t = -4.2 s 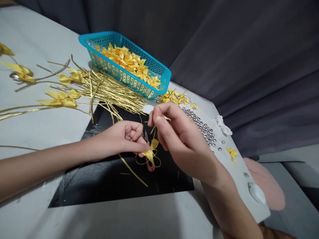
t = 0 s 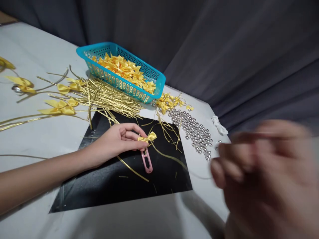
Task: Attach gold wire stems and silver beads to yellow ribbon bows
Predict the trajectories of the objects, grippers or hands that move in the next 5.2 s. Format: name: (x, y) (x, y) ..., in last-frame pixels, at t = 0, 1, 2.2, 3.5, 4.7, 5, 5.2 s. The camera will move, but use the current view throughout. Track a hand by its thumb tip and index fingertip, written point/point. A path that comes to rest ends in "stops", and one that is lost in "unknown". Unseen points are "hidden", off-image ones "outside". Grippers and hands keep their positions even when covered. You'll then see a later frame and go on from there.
yellow ribbon bow with silver bead: (148, 138) (146, 135) (149, 144) (146, 142) (146, 141) (145, 142) (145, 148)
gold thread with needle: (179, 163) (145, 146) (155, 148) (144, 150) (142, 149) (143, 149) (148, 154)
left hand: (150, 145)/(146, 140) (147, 132)/(146, 135) (149, 145)/(134, 137) (146, 144)/(122, 135) (144, 141)/(120, 134) (144, 143)/(120, 135) (143, 148)/(122, 139)
right hand: (220, 140)/(219, 137) (149, 141)/(152, 141) (160, 141)/(158, 147) (151, 162)/(142, 167) (148, 162)/(139, 157) (149, 163)/(139, 162) (157, 156)/(151, 158)

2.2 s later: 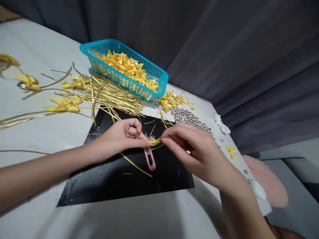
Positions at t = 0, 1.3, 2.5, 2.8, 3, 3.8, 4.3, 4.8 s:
yellow ribbon bow with silver bead: (154, 141) (151, 139) (150, 139) (150, 139) (149, 145) (149, 141) (149, 138) (149, 135)
gold thread with needle: (159, 145) (148, 147) (146, 146) (146, 147) (152, 152) (152, 141) (143, 149) (142, 153)
left hand: (153, 143)/(138, 134) (150, 141)/(127, 133) (148, 139)/(124, 132) (148, 140)/(124, 133) (147, 146)/(126, 136) (146, 141)/(124, 134) (146, 138)/(123, 133) (146, 135)/(122, 132)
right hand: (164, 139)/(163, 145) (155, 160)/(146, 164) (151, 160)/(142, 154) (153, 161)/(143, 160) (161, 154)/(155, 155) (157, 142)/(153, 143) (148, 153)/(142, 145) (141, 143)/(141, 150)

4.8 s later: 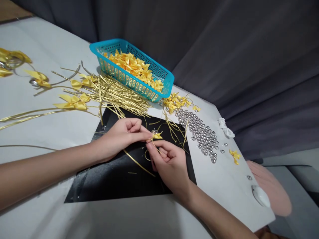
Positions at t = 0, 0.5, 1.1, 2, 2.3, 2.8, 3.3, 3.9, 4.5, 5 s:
gold thread with needle: (147, 154) (148, 154) (147, 154) (148, 151) (150, 142) (153, 139) (153, 139) (152, 129) (150, 142) (152, 133)
left hand: (153, 136)/(130, 133) (155, 130)/(132, 131) (154, 135)/(135, 131) (154, 133)/(142, 128) (154, 134)/(138, 128) (153, 136)/(135, 128) (154, 135)/(135, 128) (154, 137)/(136, 129) stops
right hand: (147, 144)/(146, 151) (148, 140)/(151, 148) (148, 140)/(149, 146) (147, 138)/(148, 146) (153, 135)/(156, 130) (151, 131)/(152, 132) (152, 131)/(152, 129) (151, 126)/(153, 129) (143, 133)/(150, 133) (152, 123)/(151, 129)

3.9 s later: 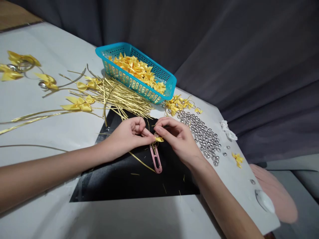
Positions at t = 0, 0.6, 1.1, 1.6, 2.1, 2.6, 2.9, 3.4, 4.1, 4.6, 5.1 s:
gold thread with needle: (155, 131) (153, 144) (155, 135) (164, 128) (168, 126) (168, 122) (172, 120) (183, 122) (177, 120) (178, 120) (177, 110)
right hand: (154, 128)/(156, 131) (146, 135)/(153, 135) (155, 125)/(154, 131) (170, 102)/(174, 111) (181, 91)/(202, 103) (193, 88)/(222, 82) (198, 85)/(235, 74) (223, 79)/(256, 75) (212, 46)/(261, 75) (212, 81)/(242, 80) (211, 75)/(233, 77)

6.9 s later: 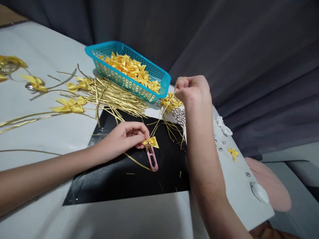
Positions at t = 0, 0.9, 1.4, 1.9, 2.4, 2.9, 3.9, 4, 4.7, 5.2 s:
yellow ribbon bow with silver bead: (151, 142) (140, 130) (146, 140) (137, 128) (140, 132) (141, 132) (138, 133) (138, 132) stops
gold thread with needle: (163, 114) (148, 95) (156, 112) (148, 124) stops
pink thread snips: (152, 157) (152, 157) (152, 157) (158, 143) (163, 134) (154, 130) (151, 129) (152, 128) (148, 130) (149, 131)
left hand: (149, 139)/(148, 143) (151, 133)/(150, 101) (146, 135)/(154, 131) (145, 132)/(150, 113) (142, 132)/(152, 117) (138, 135)/(153, 117) (140, 135)/(152, 114) (141, 135)/(151, 112) (141, 134)/(153, 114) (140, 128)/(150, 108)
right hand: (180, 80)/(191, 78) (144, 61)/(137, 66) (164, 77)/(165, 80) (161, 151)/(162, 153) (167, 138)/(167, 146) (152, 130)/(158, 140) (152, 130)/(158, 139) (154, 129)/(160, 137) (148, 133)/(158, 140) (151, 130)/(161, 139)

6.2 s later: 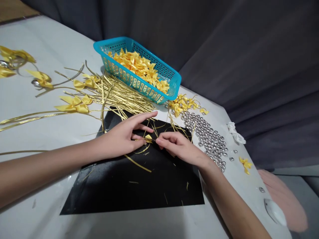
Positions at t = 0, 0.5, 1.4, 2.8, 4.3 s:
pink thread snips: (154, 141) (152, 141) (152, 140) (152, 141) (166, 147)
left hand: (148, 141)/(159, 114) (149, 142)/(157, 114) (148, 143)/(157, 113) (150, 144)/(160, 113) (149, 120)/(146, 114)
right hand: (152, 141)/(162, 151) (150, 143)/(161, 149) (151, 142)/(162, 149) (150, 143)/(163, 150) (159, 141)/(163, 141)

